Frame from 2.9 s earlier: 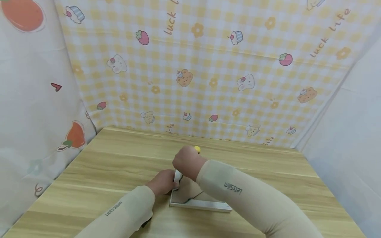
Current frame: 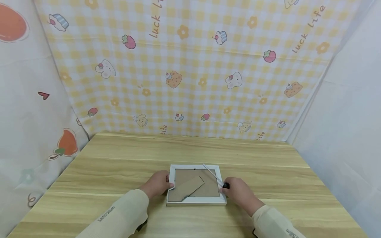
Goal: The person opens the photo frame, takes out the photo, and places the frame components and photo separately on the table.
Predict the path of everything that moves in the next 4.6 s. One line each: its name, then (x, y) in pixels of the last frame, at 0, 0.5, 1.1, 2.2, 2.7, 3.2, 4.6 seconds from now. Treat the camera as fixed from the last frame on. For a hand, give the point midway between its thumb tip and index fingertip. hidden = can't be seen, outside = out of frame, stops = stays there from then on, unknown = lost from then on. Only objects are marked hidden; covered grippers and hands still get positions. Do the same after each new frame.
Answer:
black and yellow screwdriver: (223, 183) (225, 185) (237, 184) (268, 181) (270, 183) (269, 184) (275, 189)
left hand: (168, 187) (169, 187) (171, 179) (186, 185) (189, 188) (190, 189) (173, 180)
right hand: (220, 192) (220, 193) (228, 188) (259, 187) (262, 189) (261, 190) (237, 176)

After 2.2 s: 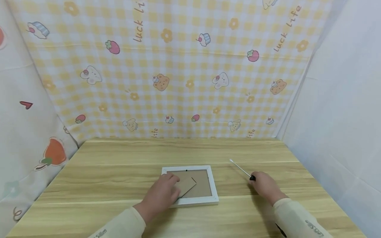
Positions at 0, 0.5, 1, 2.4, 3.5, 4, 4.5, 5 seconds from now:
left hand: (176, 187) (180, 189) (180, 191) (163, 183) (160, 189) (160, 190) (159, 191) (164, 194)
right hand: (250, 185) (253, 186) (252, 187) (228, 174) (196, 200) (196, 204) (196, 204) (199, 200)

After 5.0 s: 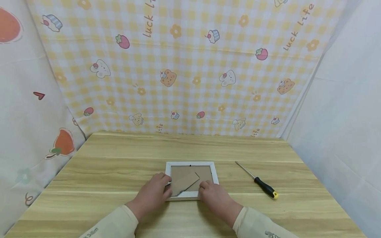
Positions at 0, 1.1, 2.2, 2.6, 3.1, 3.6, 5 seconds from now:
light wooden photo frame: (190, 180) (190, 179) (189, 176) (189, 174) (195, 172) (198, 169) (190, 163)
brown backing board with stand: (190, 178) (189, 176) (188, 173) (189, 171) (192, 168) hidden hidden
left hand: (168, 188) (175, 195) (175, 184) (176, 180) (176, 175) (177, 172) (175, 157)
right hand: (202, 195) (200, 193) (199, 187) (199, 179) (209, 168) (217, 168) (221, 174)

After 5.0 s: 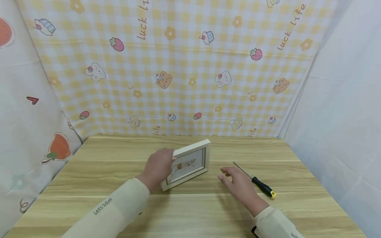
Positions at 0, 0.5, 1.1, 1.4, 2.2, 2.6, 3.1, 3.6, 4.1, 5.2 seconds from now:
light wooden photo frame: (187, 165) (187, 165) (184, 169) (182, 172) (179, 176) (180, 181) (181, 183) stops
white illustrated photo: (187, 165) (187, 164) (183, 169) (182, 171) (179, 174) (180, 179) (180, 180) (180, 181) stops
left hand: (172, 159) (169, 158) (163, 162) (161, 165) (158, 169) (159, 176) (159, 177) (159, 178) (159, 178) (160, 184)
right hand: (218, 174) (217, 176) (212, 178) (207, 183) (198, 189) stops

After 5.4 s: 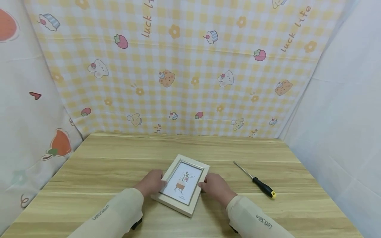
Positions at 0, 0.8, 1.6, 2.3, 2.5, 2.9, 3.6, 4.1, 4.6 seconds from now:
left hand: (161, 184) (163, 188) (165, 192) (165, 191) (164, 194) (164, 195) (167, 195) (168, 197) (165, 195)
right hand: (200, 189) (200, 183) (200, 180) (201, 182) (202, 191) (200, 197) (203, 200) (204, 202) (204, 196)

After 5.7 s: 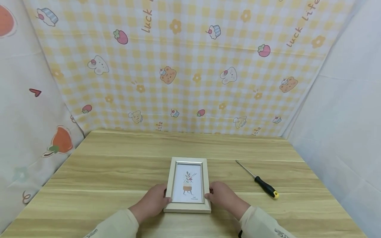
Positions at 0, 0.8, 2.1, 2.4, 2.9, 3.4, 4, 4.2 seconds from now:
light wooden photo frame: (188, 184) (188, 176) (187, 153) (187, 149) (188, 145) stops
left hand: (170, 197) (169, 189) (167, 165) (167, 160) (169, 155) stops
right hand: (205, 198) (206, 189) (200, 167) (200, 163) (201, 157) stops

